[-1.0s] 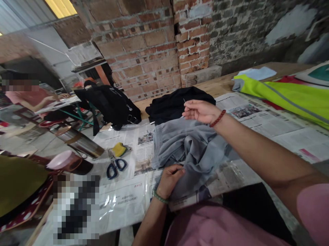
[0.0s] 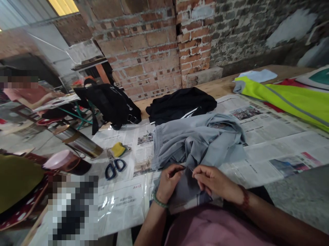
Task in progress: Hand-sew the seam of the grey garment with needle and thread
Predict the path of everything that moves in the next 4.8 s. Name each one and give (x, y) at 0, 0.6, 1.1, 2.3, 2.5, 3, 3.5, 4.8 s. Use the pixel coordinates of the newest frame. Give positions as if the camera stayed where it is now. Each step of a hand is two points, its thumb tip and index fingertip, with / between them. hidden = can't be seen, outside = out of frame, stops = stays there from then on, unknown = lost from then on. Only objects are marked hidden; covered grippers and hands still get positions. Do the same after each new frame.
sewing needle with thread: (191, 171) (188, 177) (187, 174) (186, 167) (187, 164) (191, 149) (193, 108) (196, 152)
left hand: (182, 172)/(185, 170) (184, 175)/(184, 175) (186, 177)/(189, 179) (185, 175)/(190, 172) (186, 174)/(189, 171) (185, 176)/(187, 177) (185, 174)/(188, 172) (190, 177)/(191, 171)
right hand: (194, 175)/(193, 179) (191, 181)/(191, 186) (189, 176)/(189, 182) (187, 168)/(187, 171) (188, 165)/(189, 167) (189, 148)/(192, 152) (192, 113)/(191, 113) (199, 154)/(196, 155)

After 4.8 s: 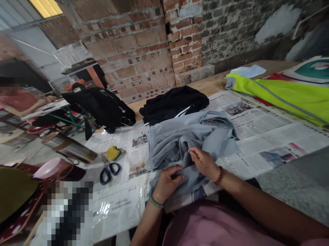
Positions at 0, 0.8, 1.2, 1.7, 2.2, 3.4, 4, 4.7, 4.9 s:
sewing needle with thread: (188, 151) (194, 148) (193, 148) (185, 157) (185, 165) (186, 166) (184, 166) (182, 157) (180, 143)
left hand: (183, 176)/(185, 170) (159, 170)/(167, 165) (188, 172)/(187, 169) (185, 171)/(188, 170) (184, 171)/(188, 171) (185, 171)/(188, 172) (182, 168)/(185, 172) stops
right hand: (191, 153)/(188, 154) (197, 149)/(194, 151) (195, 150)/(191, 150) (191, 160)/(184, 161) (191, 163)/(184, 165) (185, 160)/(182, 153) (190, 167)/(185, 165) (184, 155)/(184, 158) (180, 142)/(181, 146)

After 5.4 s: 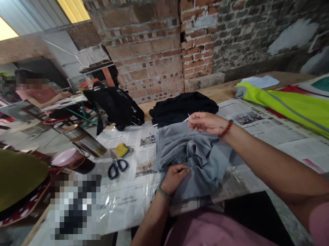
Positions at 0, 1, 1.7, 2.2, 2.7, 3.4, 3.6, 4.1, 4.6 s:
grey garment: (199, 153) (200, 152) (199, 151) (198, 151) (198, 151) (197, 146) stops
sewing needle with thread: (189, 115) (200, 77) (192, 178) (191, 176) (190, 173) (188, 165) (188, 166) (188, 165) (188, 164)
right hand: (189, 122)/(191, 121) (199, 85)/(200, 84) (194, 180)/(196, 187) (194, 179)/(195, 184) (191, 174)/(193, 180) (194, 159)/(184, 150) (196, 161)/(190, 153) (211, 179)/(212, 184) (193, 162)/(190, 154)

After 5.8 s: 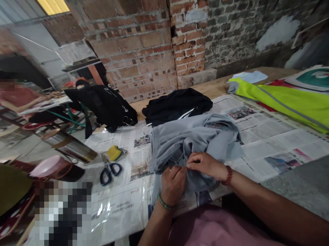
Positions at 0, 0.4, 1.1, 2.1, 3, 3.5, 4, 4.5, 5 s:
sewing needle with thread: (186, 167) (185, 164) (185, 154) (193, 110) (198, 92) (185, 159) (186, 157) (185, 167) (184, 167)
right hand: (187, 165)/(187, 169) (187, 165)/(185, 167) (185, 156)/(186, 159) (191, 116)/(191, 114) (197, 96)/(197, 97) (188, 160)/(185, 160) (189, 158)/(185, 158) (191, 166)/(184, 170) (188, 166)/(181, 168)

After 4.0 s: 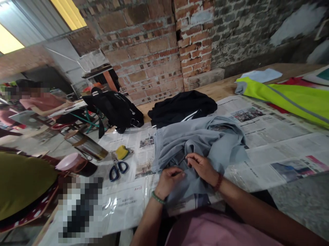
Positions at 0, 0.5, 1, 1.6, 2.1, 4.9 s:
sewing needle with thread: (186, 159) (186, 168) (184, 168) (187, 167) (188, 164) hidden
right hand: (189, 160)/(186, 160) (192, 168)/(185, 171) (188, 168)/(182, 169) (188, 167)/(182, 159) (187, 160)/(189, 162) unknown

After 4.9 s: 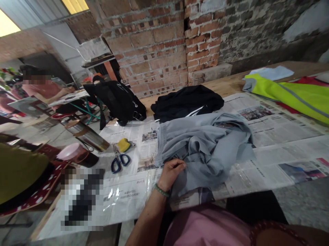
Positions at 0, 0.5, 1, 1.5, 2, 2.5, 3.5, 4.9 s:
sewing needle with thread: hidden hidden (187, 167) (184, 165) (186, 162) (194, 140) (267, 106) (188, 174)
left hand: (186, 165)/(186, 167) (186, 165)/(186, 166) (185, 166)/(185, 167) (186, 167)/(184, 161) (186, 168)/(184, 160) (187, 169)/(184, 158) (186, 173)/(186, 159) (185, 173)/(182, 155)

